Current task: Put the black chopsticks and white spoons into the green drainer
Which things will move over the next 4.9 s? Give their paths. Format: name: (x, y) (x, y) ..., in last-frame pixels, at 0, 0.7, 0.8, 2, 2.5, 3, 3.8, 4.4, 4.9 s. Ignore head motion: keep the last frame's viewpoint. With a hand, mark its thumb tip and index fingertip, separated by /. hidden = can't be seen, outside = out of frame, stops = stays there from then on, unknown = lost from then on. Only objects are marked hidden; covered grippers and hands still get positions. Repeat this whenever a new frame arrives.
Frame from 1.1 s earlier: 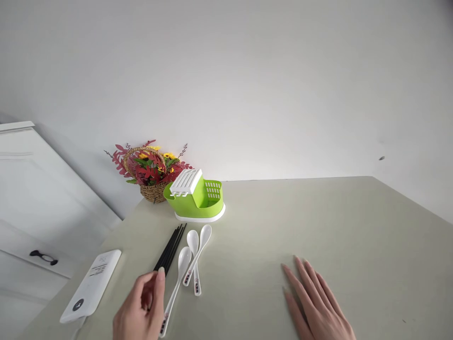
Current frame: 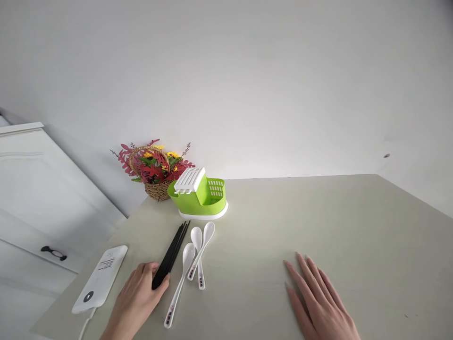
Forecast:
black chopsticks: hidden (171, 244) (171, 243) (311, 276) (300, 289) (265, 276) (267, 245) (278, 283) (281, 280)
right hand: (292, 297)/(290, 264) (292, 295)/(290, 262) (292, 295)/(290, 262) (296, 289)/(280, 253) (268, 268)/(295, 296) (249, 261)/(262, 291) (265, 243)/(267, 254) (271, 247)/(271, 243) (280, 255)/(279, 247)

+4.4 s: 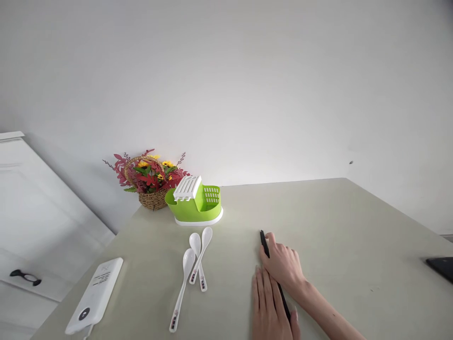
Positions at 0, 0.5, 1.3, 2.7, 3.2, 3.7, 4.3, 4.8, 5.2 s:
three white spoons: (194, 266) (194, 266) (194, 266) (195, 259) (196, 256) (200, 250) (202, 253) (260, 252) (265, 253)
left hand: (293, 306)/(275, 274) (292, 306)/(278, 274) (282, 304)/(274, 274) (199, 280)/(188, 266) (201, 264)/(180, 251) (196, 264)/(191, 253) (193, 270)/(196, 261) (257, 274)/(257, 261) (263, 271)/(261, 260)
right hand: (266, 246)/(266, 243) (275, 252)/(273, 245) (292, 277)/(288, 269) (294, 275)/(289, 271) (294, 276)/(288, 273) (294, 276)/(288, 273) (293, 277)/(288, 277) (273, 253)/(269, 252) (278, 234)/(275, 236)

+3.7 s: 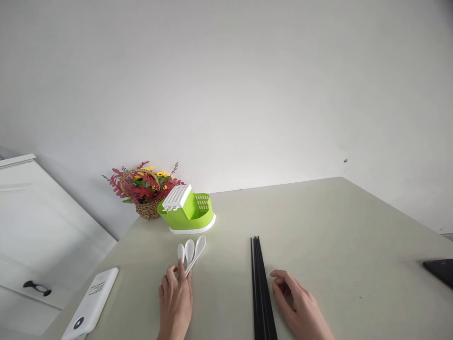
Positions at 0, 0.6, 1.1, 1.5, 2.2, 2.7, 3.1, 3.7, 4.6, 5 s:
three white spoons: (189, 260) (191, 263) (239, 261) (244, 262) (255, 264) (257, 262) (253, 262) (280, 249) (301, 261) (301, 265)
left hand: (185, 274)/(181, 263) (182, 280)/(186, 271) (237, 284)/(239, 270) (240, 281)/(242, 269) (254, 270)/(257, 280) (255, 276)/(259, 283) (253, 280)/(260, 277) (284, 269)/(287, 260) (319, 288)/(314, 267) (318, 290)/(316, 280)
right hand: (276, 285)/(272, 282) (275, 286)/(272, 286) (250, 263)/(250, 261) (256, 242)/(257, 244) (258, 262)/(269, 266) (259, 268)/(273, 272) (257, 267)/(261, 270) (272, 248)/(282, 264) (297, 257)/(309, 278) (297, 264)/(314, 284)

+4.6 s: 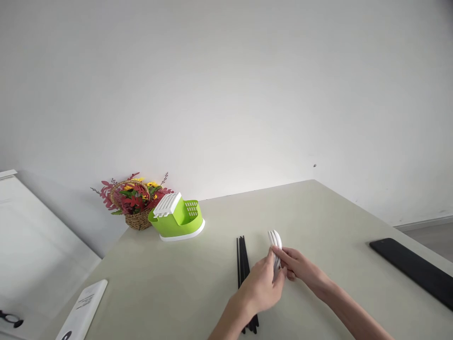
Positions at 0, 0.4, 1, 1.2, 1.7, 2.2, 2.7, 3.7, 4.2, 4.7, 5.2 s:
pair of black chopsticks: hidden hidden hidden hidden hidden hidden hidden (238, 281) (207, 257) (212, 231) (212, 231)
three white spoons: (276, 252) (276, 255) (274, 264) (274, 266) (276, 272) stops
green drainer: (177, 219) (177, 219) (177, 219) (177, 219) (177, 219) (181, 219) (228, 210) (245, 212) stops
left hand: (287, 270)/(286, 256) (286, 271)/(287, 267) (287, 303)/(281, 274) (287, 302)/(280, 276) (278, 291)/(271, 263) (171, 204)/(173, 197) (232, 192)/(232, 188) (236, 278)/(233, 282) (203, 271)/(204, 273) (210, 242)/(212, 244) (217, 238)/(218, 236)
right hand: (271, 248)/(282, 266) (271, 254)/(285, 270) (267, 263)/(279, 273) (268, 261)/(275, 271) unknown

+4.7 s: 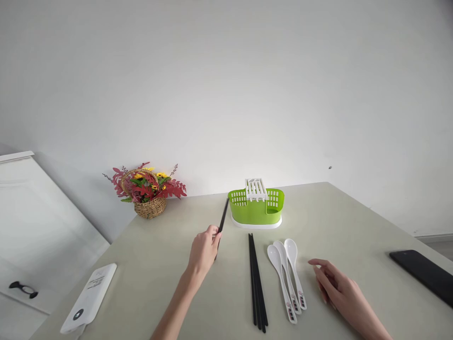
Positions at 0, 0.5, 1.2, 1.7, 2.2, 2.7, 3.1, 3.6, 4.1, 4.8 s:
pair of black chopsticks: (222, 225) (223, 225) (240, 233) (250, 231) (235, 187) (243, 190) (245, 186) stops
left hand: (220, 236)/(221, 237) (228, 232)/(228, 230) (243, 241)/(246, 238) (246, 252)/(249, 253) (221, 238)/(227, 248) (227, 240)/(231, 252) stops
right hand: (314, 271)/(309, 263) (315, 270)/(309, 263) (277, 241)/(272, 233) (251, 210)/(259, 223) (231, 167)/(240, 174) (239, 178)/(247, 176) (242, 189)/(249, 175) (257, 261)/(256, 261) (259, 267)/(260, 263) (255, 265)/(256, 264)

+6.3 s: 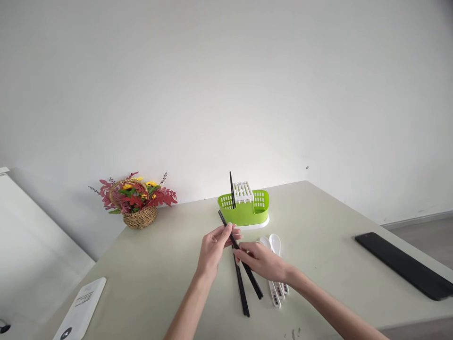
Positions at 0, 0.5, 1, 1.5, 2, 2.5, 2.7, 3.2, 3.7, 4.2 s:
black chopsticks: (241, 281) (241, 281) (241, 281) (241, 281) (241, 281) (241, 281) (241, 281) (226, 277) (205, 242) (236, 240)
pair of black chopsticks: (241, 255) (234, 233) (233, 225) (205, 178) (227, 191) stops
left hand: (231, 224)/(236, 227) (224, 211)/(226, 211) (225, 207)/(224, 208) (202, 169)/(200, 170) (231, 182)/(228, 183) (213, 192)/(212, 193) (219, 221)/(217, 226) (225, 258)/(224, 257) (205, 244)/(206, 249) (227, 223)/(229, 223)
right hand: (238, 252)/(245, 265) (252, 256)/(258, 274) (253, 244)/(254, 261) (304, 238)/(298, 235) (302, 240)/(299, 242) (301, 241)/(299, 242) (302, 242)/(299, 246) (302, 246)/(301, 248) (302, 247)/(301, 249) (256, 261)/(254, 265)

